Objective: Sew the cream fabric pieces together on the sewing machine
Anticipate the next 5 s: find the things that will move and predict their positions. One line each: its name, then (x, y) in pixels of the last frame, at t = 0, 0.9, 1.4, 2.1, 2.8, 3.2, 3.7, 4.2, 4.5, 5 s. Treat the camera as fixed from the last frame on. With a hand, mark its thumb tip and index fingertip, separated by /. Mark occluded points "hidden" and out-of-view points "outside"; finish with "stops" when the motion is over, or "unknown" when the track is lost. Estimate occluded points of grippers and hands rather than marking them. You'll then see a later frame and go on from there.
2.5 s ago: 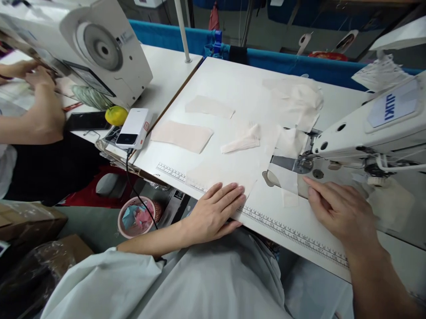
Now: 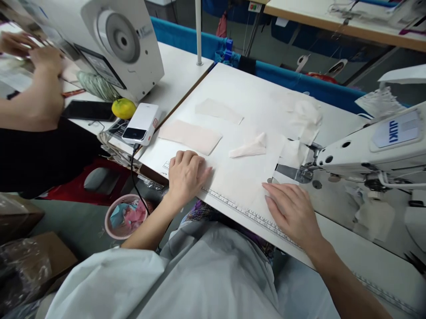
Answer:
cream fabric panel: (214, 175) (194, 150) stops
cream fabric panel: (220, 111) (220, 111) (228, 125) (254, 185) (272, 208) (279, 198) (274, 188) (276, 188) (277, 188) (270, 189)
left hand: (209, 167)/(203, 162) (199, 101)/(199, 100) (234, 105)/(232, 108) (250, 169)/(248, 163) (300, 201)/(292, 203) (301, 188)/(294, 188) (291, 175)/(288, 178) (294, 176)/(287, 178) stops
right hand: (268, 197)/(261, 185) (237, 150)/(231, 147) (272, 180)/(271, 162) (299, 213)/(292, 209) (300, 226)/(298, 215) (316, 219)/(303, 216) (306, 208)/(294, 204) (308, 208)/(296, 205) (308, 208)/(297, 209) (306, 196)/(295, 188)

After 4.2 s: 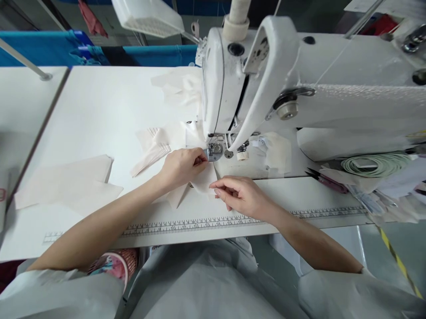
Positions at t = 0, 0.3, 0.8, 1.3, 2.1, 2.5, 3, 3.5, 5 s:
left hand: (204, 161)/(202, 164) (204, 161)/(203, 164) (206, 162)/(203, 163) (172, 167)/(180, 161) (176, 186)/(170, 189) (173, 188)/(170, 191) (186, 190)/(189, 191) (182, 186)/(184, 188) (187, 183)/(189, 177)
right hand: (217, 191)/(210, 192) (216, 191)/(212, 196) (216, 176)/(211, 171) (214, 177)/(209, 168) (223, 175)/(210, 166) stops

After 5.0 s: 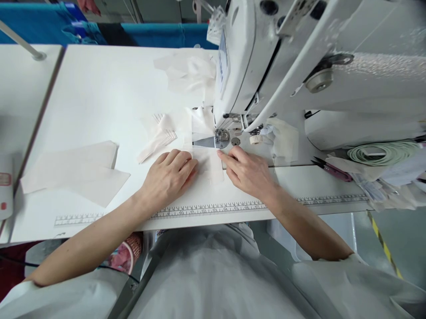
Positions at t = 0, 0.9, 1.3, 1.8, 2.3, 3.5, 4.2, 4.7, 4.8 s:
cream fabric panel: (200, 166) (196, 160) (195, 158) (194, 159) (194, 165) stops
small sheer fabric piece: hidden hidden hidden (292, 138) (291, 149) (241, 193) (237, 191) (248, 187) (246, 186)
left hand: (195, 169)/(197, 164) (204, 182)/(208, 178) (204, 182)/(209, 177) (201, 182)/(214, 177) (277, 162)/(295, 156) (235, 180)/(234, 181) (243, 235)/(252, 216) stops
right hand: (230, 162)/(218, 152) (230, 161)/(218, 152) (230, 162)/(218, 153) (299, 142)/(291, 141) (288, 150)/(290, 148) (251, 192)/(251, 197) (256, 196)/(238, 186) (260, 184)/(257, 175) (255, 182)/(259, 178)

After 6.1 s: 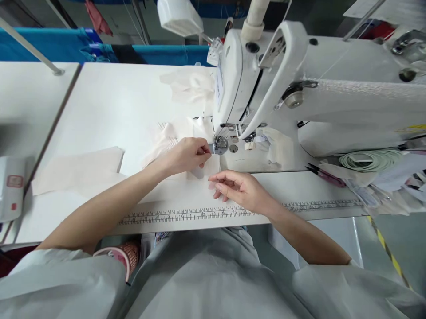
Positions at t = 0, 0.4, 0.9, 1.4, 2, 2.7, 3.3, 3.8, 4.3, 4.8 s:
cream fabric panel: (193, 170) (193, 170) (193, 170) (193, 170) (193, 170) (198, 169) (188, 164) (189, 155) stops
small sheer fabric piece: (210, 172) (211, 169) (212, 170) (212, 170) (212, 171) (214, 172) (214, 171) (214, 163) stops
left hand: (207, 156)/(207, 158) (207, 152)/(207, 155) (208, 153)/(207, 155) (208, 154)/(206, 155) (208, 154)/(206, 156) (211, 166)/(214, 158) (212, 179)/(215, 162) (211, 170)/(215, 154) stops
right hand: (214, 186)/(209, 183) (217, 182)/(214, 182) (217, 182)/(215, 183) (220, 180)/(218, 186) (222, 174)/(218, 163) (220, 174)/(219, 163) (219, 173)/(217, 160) (219, 164)/(216, 152) stops

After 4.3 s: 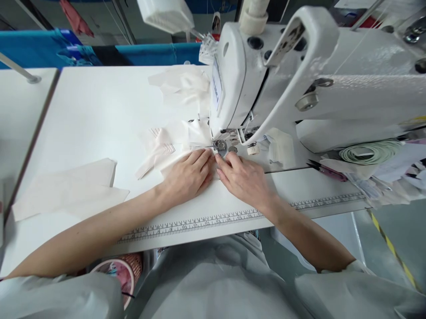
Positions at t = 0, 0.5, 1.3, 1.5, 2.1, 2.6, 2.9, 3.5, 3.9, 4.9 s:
left hand: (212, 174)/(215, 158) (212, 175)/(214, 157) (211, 171)/(215, 156) (211, 172)/(214, 157) (214, 178)/(216, 166) (213, 177)/(215, 177) (212, 176)/(215, 175) (216, 175)/(215, 176) (215, 175)/(217, 176) (214, 177)/(219, 177)
right hand: (220, 168)/(216, 155) (220, 168)/(217, 155) (239, 143)/(241, 147) (238, 142)/(240, 148) (229, 171)/(224, 169) (227, 173)/(224, 173) (228, 170)/(225, 174) (233, 182)/(226, 178) (231, 185)/(225, 177) (235, 185)/(228, 181)

